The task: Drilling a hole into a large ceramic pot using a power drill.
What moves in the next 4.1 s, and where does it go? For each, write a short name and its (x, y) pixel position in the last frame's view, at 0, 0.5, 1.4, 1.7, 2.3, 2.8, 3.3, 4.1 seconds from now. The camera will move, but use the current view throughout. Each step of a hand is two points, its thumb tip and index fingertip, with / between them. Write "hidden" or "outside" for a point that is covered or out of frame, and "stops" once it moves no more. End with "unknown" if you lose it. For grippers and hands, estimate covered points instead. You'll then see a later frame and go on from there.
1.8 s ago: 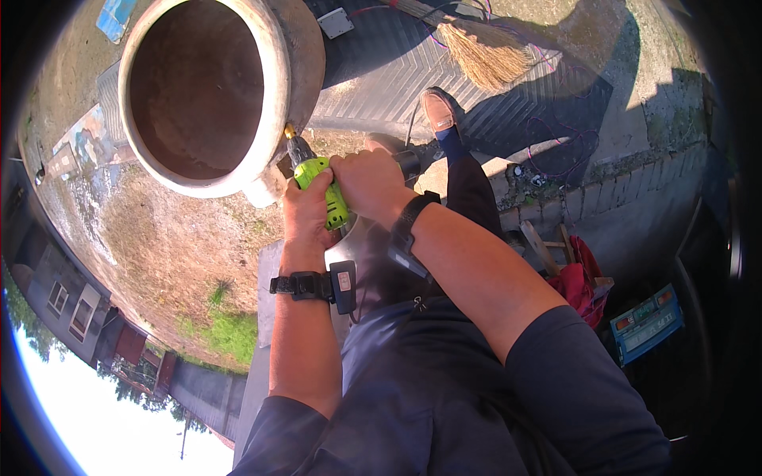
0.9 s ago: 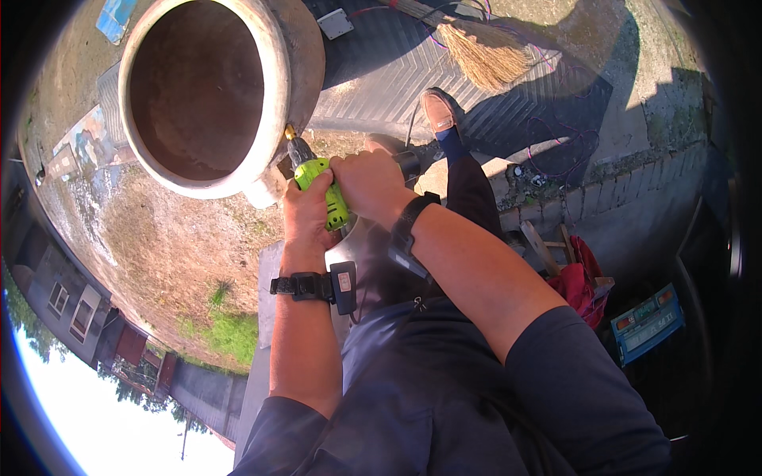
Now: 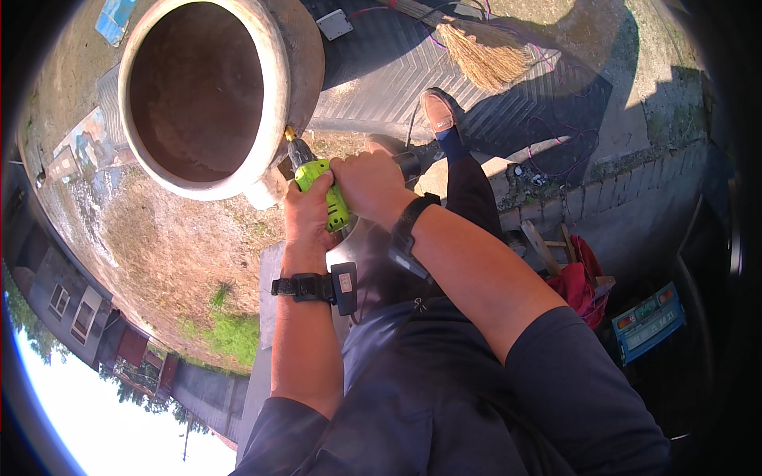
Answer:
lime green cordless drill: (321, 190) (321, 191) (321, 191) (321, 191) (321, 191) (321, 191) (320, 187) (345, 208)
left hand: (329, 169)/(326, 168) (328, 171)/(326, 168) (328, 170)/(326, 167) (329, 170)/(325, 168) (329, 170)/(327, 167) (329, 170)/(327, 167) (325, 170)/(323, 168) (353, 197)/(351, 187)

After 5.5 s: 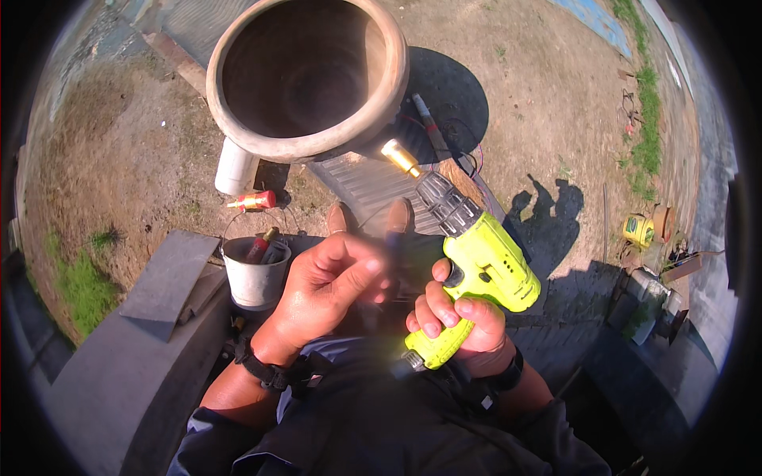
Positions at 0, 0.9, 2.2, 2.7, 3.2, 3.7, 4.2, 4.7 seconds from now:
lime green cordless drill: (482, 256) (455, 241) (429, 190) (422, 187) (422, 189) (418, 189) (404, 196) (374, 192)
left hand: (375, 263)/(376, 268) (314, 216)/(316, 227) (318, 144)/(316, 132) (325, 139)/(315, 131) (322, 139)/(313, 128) (299, 154)/(303, 137) (377, 224)/(367, 190) (388, 232)/(358, 187)
right hand: (463, 308)/(436, 275) (462, 292)/(435, 266) (428, 207)/(413, 199) (424, 207)/(407, 194) (420, 210)/(405, 197) (410, 214)/(396, 199) (389, 222)/(383, 205) (365, 228)/(361, 203)

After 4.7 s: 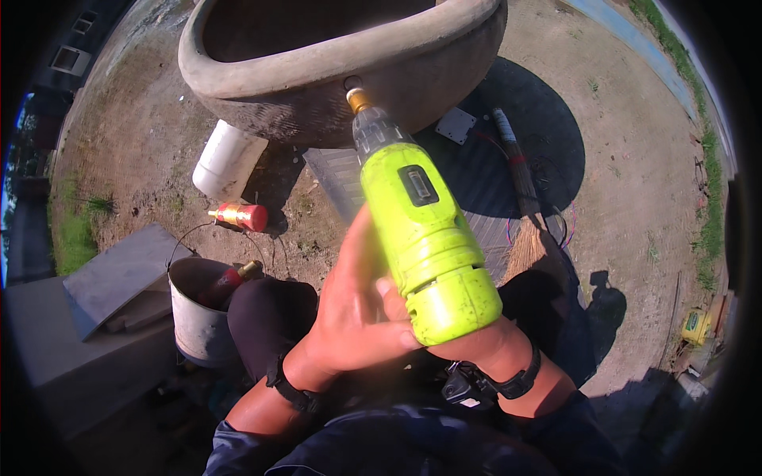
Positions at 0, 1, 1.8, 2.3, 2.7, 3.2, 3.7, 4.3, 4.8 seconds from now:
lime green cordless drill: (417, 220) (362, 222) (336, 215) (336, 218) (338, 227) (336, 218) (333, 226) (332, 206) (333, 227)
left hand: (432, 334)/(383, 205) (393, 332)/(311, 194) (374, 211)/(313, 179) (369, 207)/(312, 180) unknown
right hand: (377, 304)/(379, 242) (316, 280)/(351, 231) (342, 270)/(371, 250) (355, 273)/(377, 255) (355, 277)/(376, 258) stops

